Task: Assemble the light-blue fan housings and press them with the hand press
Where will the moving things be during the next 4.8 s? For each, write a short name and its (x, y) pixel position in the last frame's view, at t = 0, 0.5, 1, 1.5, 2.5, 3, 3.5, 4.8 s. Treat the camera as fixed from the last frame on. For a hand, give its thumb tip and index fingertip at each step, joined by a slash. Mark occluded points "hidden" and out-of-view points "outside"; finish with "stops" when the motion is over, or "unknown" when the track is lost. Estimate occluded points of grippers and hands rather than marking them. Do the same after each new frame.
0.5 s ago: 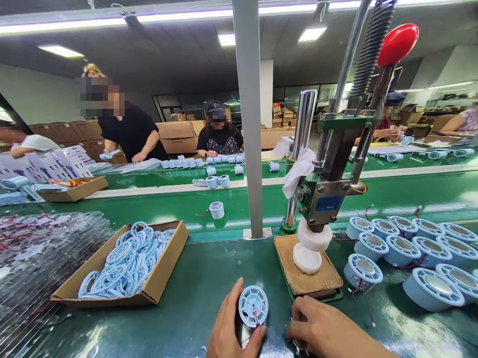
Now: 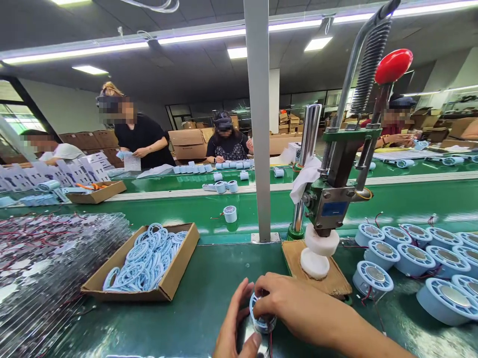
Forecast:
light-blue fan housing: (261, 312) (262, 311) (264, 312) (267, 311) hidden hidden (281, 325) hidden
round metal disc with wires: hidden hidden hidden (267, 307) hidden hidden (280, 321) hidden
left hand: (253, 330)/(244, 285) (268, 323)/(257, 286) (268, 329)/(252, 284) (268, 334)/(252, 281) (180, 281)/(182, 264) (151, 278)/(157, 277) (241, 321)/(234, 293) unknown
right hand: (264, 316)/(255, 326) (274, 323)/(268, 331) (265, 325)/(267, 326) (281, 291)/(259, 280) unknown

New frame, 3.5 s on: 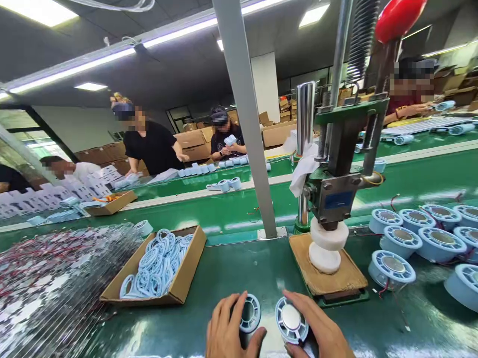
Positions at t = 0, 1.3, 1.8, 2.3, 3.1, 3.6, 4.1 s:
light-blue fan housing: (291, 320) hidden hidden (298, 291) (319, 246) stops
press lever with red knob: (400, 16) (400, 16) (379, 20) (377, 19) (374, 14) outside hidden
right hand: (300, 343)/(278, 296) (315, 319)/(287, 266) outside/(351, 18) outside/(355, 10) outside/(354, 8) outside unknown

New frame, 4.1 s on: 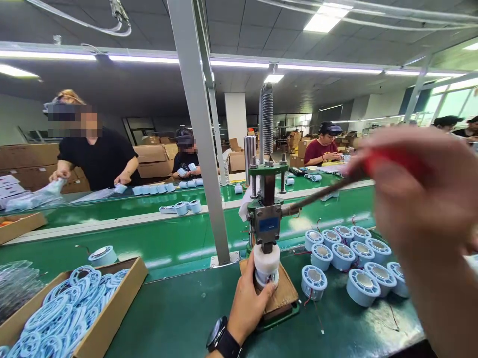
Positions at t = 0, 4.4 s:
light-blue fan housing: (267, 276) (195, 299)
light-blue fan housing: (103, 257) (170, 257)
left hand: (271, 281)/(258, 249) (178, 255)/(175, 250)

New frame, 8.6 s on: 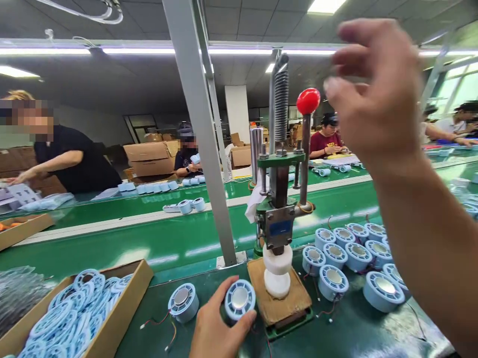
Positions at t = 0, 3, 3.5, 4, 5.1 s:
light-blue fan housing: (183, 302) (183, 302) outside outside (238, 357)
light-blue spoked ring: hidden hidden outside outside (241, 354)
left hand: (251, 304)/(242, 275) (53, 336)/(47, 336) outside outside/(185, 343) unknown

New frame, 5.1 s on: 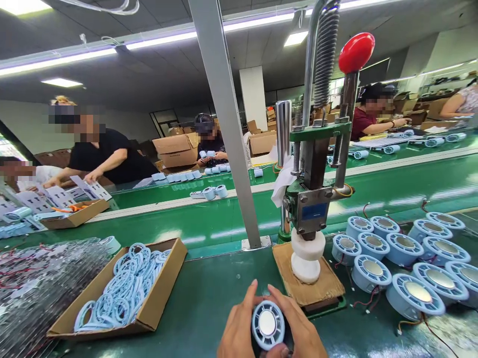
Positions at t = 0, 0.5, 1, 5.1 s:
right hand: (278, 339)/(267, 291) (282, 332)/(267, 289) (396, 116)/(381, 43) unknown

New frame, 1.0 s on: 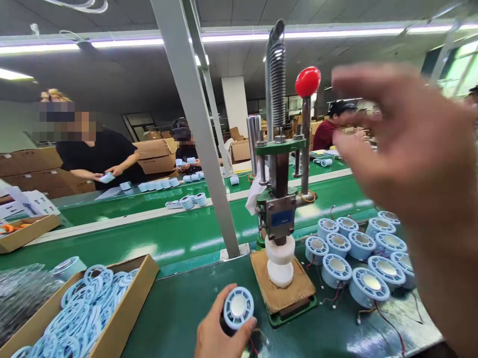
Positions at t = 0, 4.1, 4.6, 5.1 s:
light-blue fan housing: (69, 268) (69, 268) (111, 247) (141, 242)

